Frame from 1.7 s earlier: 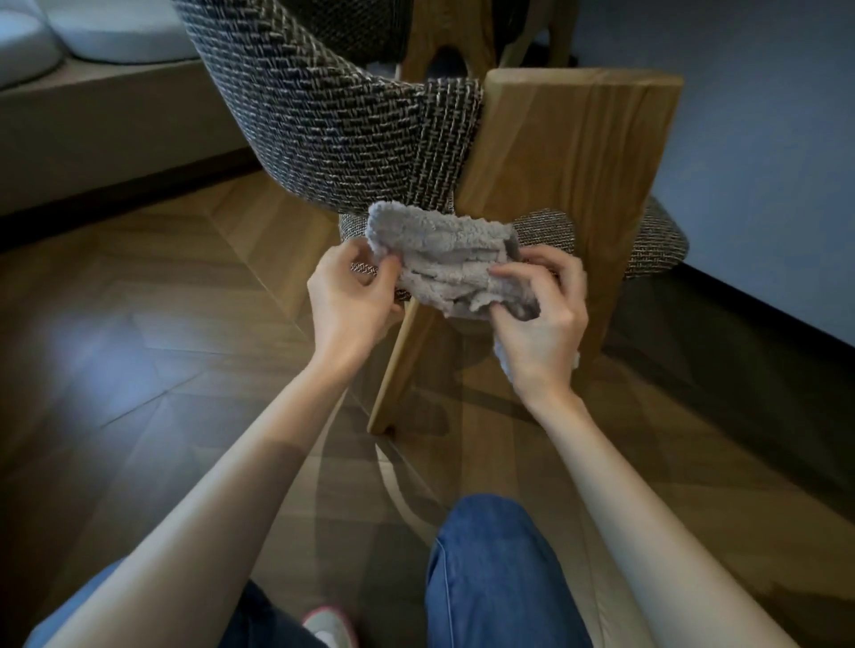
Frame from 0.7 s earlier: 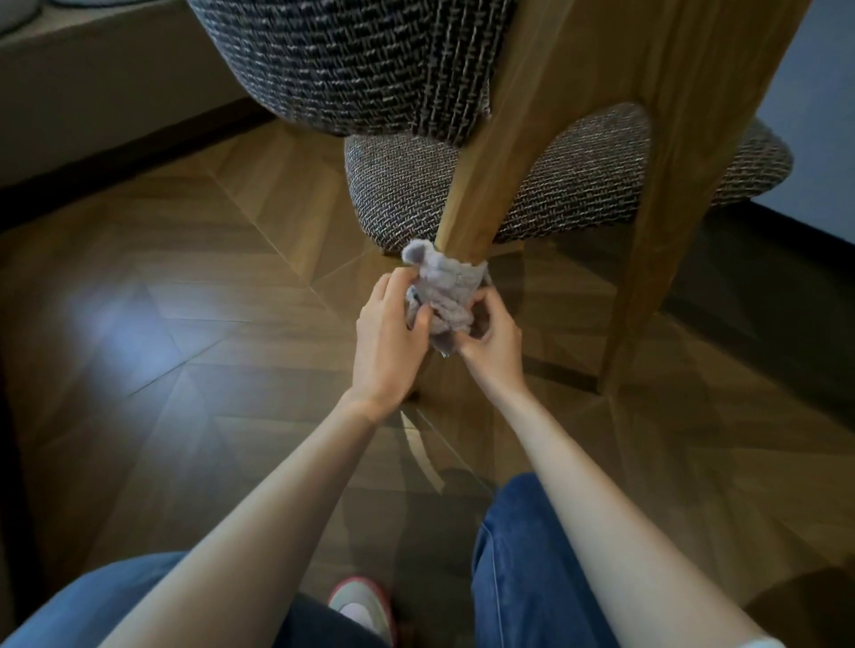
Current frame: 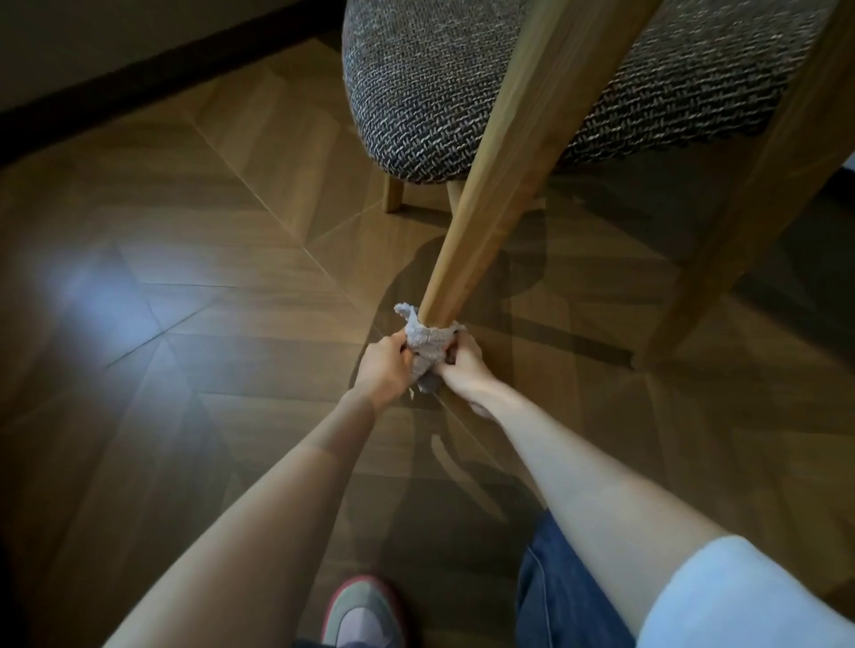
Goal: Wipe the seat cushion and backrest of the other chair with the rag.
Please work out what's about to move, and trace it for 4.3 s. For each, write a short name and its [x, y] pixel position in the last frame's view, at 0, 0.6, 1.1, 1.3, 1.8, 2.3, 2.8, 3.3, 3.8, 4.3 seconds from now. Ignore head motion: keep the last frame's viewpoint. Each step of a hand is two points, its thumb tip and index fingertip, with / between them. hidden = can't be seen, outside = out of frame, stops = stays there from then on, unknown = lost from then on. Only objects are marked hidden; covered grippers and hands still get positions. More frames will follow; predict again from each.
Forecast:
gray textured rag: [427, 345] [556, 153] outside [843, 133] outside outside outside [704, 293] [664, 343] [816, 183]
left hand: [402, 350]/[411, 348] [527, 165]/[516, 216] outside/[827, 30] [829, 35]/[809, 40] [841, 0]/outside outside [785, 135]/[737, 112] [684, 292]/[690, 296] [665, 339]/[663, 340] [772, 162]/[767, 241]
right hand: [427, 357]/[440, 328] [579, 196]/[582, 168] outside outside outside outside outside [740, 284]/[729, 261] [682, 333]/[669, 315] [853, 160]/outside

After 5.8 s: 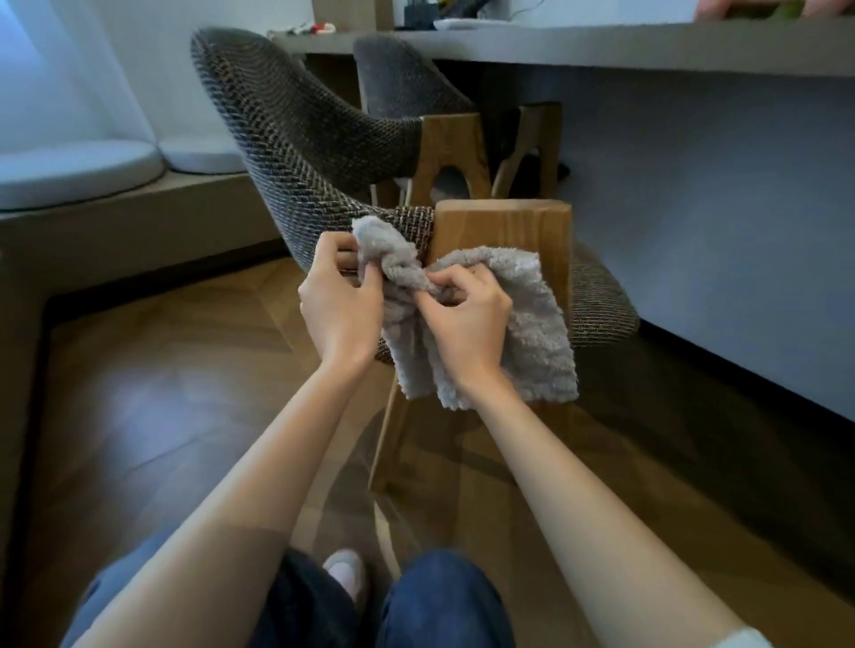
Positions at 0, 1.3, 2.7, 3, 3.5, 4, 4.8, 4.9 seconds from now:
gray textured rag: [461, 314] [315, 303] outside outside outside [209, 42] [410, 39] [461, 36]
wooden chair with gray woven upholstery: [461, 274] [461, 274] [461, 274] [461, 274] [461, 274] [449, 279] [536, 276] [551, 274]
left hand: [370, 255]/[363, 248] [280, 290]/[272, 267] outside outside outside/[261, 16] [222, 24]/[271, 42] [346, 24]/[390, 34] [379, 24]/[422, 37]
right hand: [420, 286]/[423, 282] [323, 322]/[323, 320] outside outside outside/[239, 6] [205, 51]/[248, 55] [366, 61]/[419, 45] [418, 56]/[471, 39]

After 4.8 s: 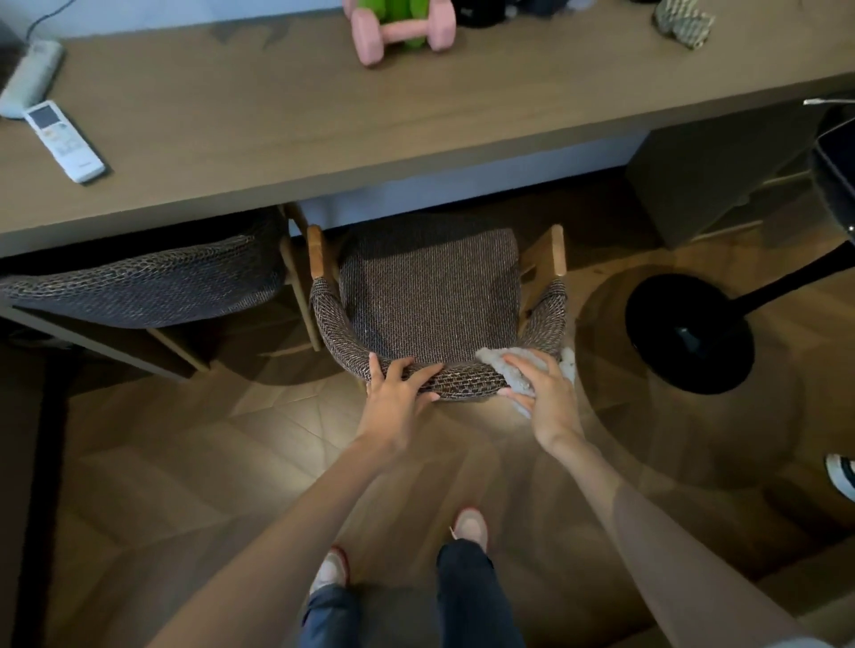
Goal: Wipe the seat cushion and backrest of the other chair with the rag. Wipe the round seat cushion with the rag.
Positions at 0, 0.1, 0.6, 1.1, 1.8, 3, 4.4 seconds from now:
gray textured rag: [521, 370] [535, 347] [523, 240] [497, 183] [539, 198] [5, 612] outside
wooden chair with gray woven upholstery: [434, 305] [436, 294] [427, 244] [422, 239] [411, 218] [411, 218] hidden
left hand: [432, 385]/[438, 356] [451, 365]/[454, 339] [451, 255]/[449, 235] [429, 198]/[426, 182] [507, 191]/[495, 178] outside outside
right hand: [510, 396]/[501, 359] [526, 370]/[517, 334] [526, 255]/[512, 231] [491, 200]/[480, 173] [528, 213]/[538, 152] outside outside

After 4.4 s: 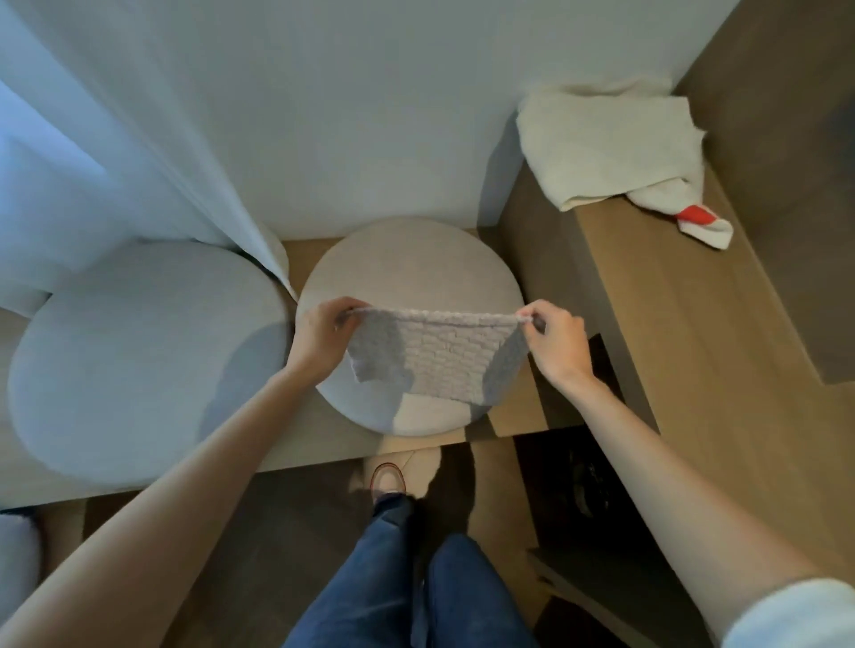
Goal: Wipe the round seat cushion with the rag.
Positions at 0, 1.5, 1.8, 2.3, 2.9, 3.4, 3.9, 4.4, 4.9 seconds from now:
gray textured rag: [434, 354] [434, 345] [435, 343] [391, 339] [396, 343] [398, 346] [423, 279] [430, 235] [443, 229]
left hand: [354, 313]/[367, 310] [382, 323]/[365, 316] [383, 345]/[368, 340] [354, 354]/[359, 350] [352, 339]/[357, 330] [353, 330]/[355, 322] [373, 299]/[375, 289] [404, 292]/[400, 267] [403, 291]/[398, 265]
right hand: [520, 319]/[513, 321] [490, 327]/[498, 321] [478, 331]/[485, 332] [390, 331]/[386, 326] [389, 372]/[383, 336] [385, 361]/[392, 335] [426, 274]/[429, 262] [408, 257]/[412, 232] [436, 235]/[444, 224]

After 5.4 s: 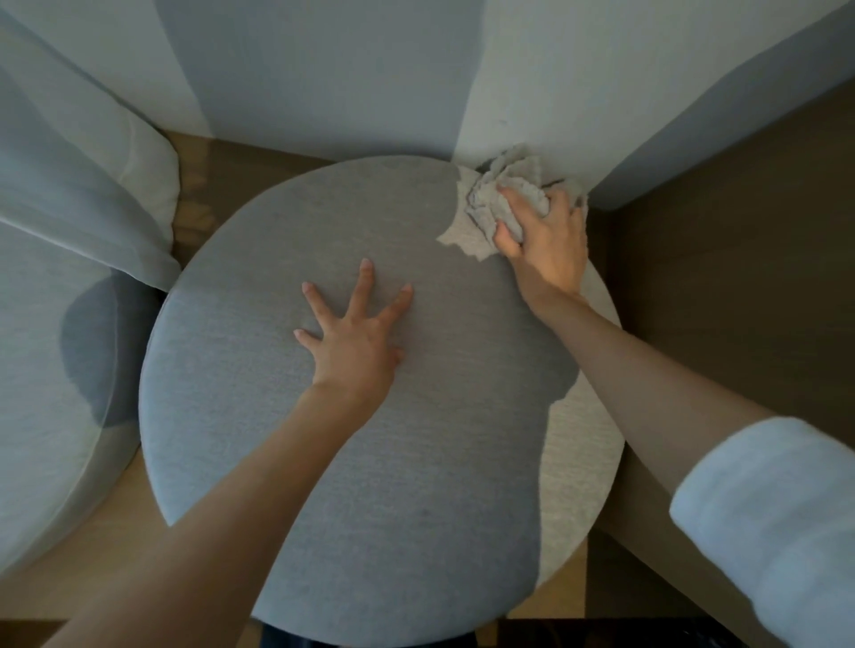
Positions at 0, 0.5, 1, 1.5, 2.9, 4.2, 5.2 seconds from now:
gray textured rag: [518, 198] [446, 192] [481, 315] [477, 380] [602, 502] [556, 280] [450, 241]
left hand: [397, 347]/[406, 280] [408, 354]/[425, 289] [412, 353]/[426, 287] [410, 352]/[423, 289] [443, 414]/[441, 337] [403, 428]/[402, 349] [350, 389]/[307, 310]
right hand: [501, 222]/[509, 188] [427, 213]/[448, 171] [464, 358]/[464, 313] [461, 420]/[463, 378] [578, 510]/[603, 470] [537, 292]/[562, 264] [441, 280]/[448, 240]

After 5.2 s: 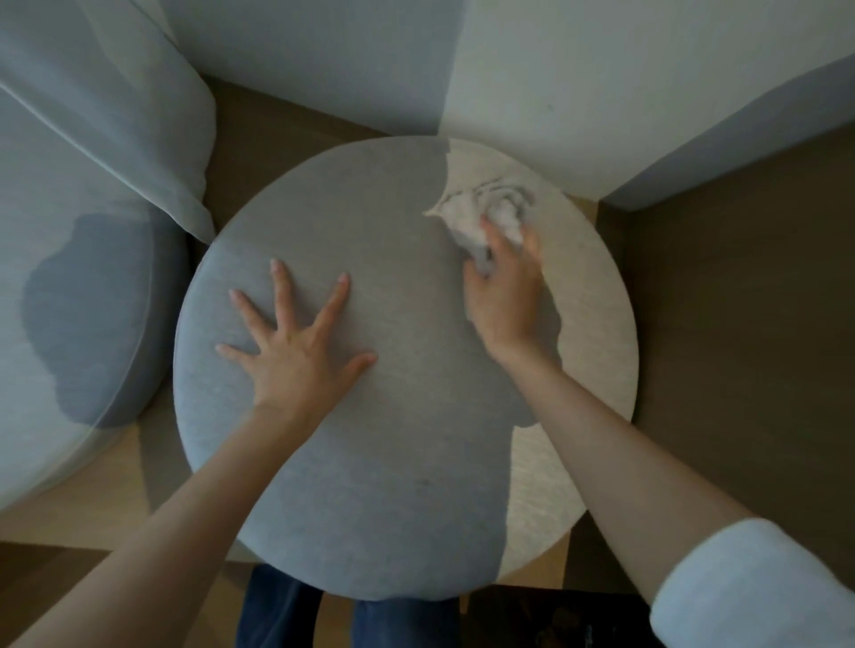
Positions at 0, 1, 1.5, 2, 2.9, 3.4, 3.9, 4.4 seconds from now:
gray textured rag: [486, 219] [394, 153] [263, 196] [255, 295] [210, 224] [262, 358] [270, 487] [294, 418]
left hand: [376, 352]/[343, 271] [259, 397]/[184, 332] [215, 464]/[161, 402] [184, 491]/[171, 443] [174, 491]/[162, 447] [209, 520]/[178, 457] [233, 550]/[190, 484] [234, 481]/[192, 417]
right hand: [472, 256]/[484, 219] [406, 177]/[407, 134] [281, 217]/[261, 178] [275, 310]/[243, 285] [231, 263]/[204, 211] [293, 397]/[258, 357] [298, 521]/[265, 490] [322, 464]/[296, 423]

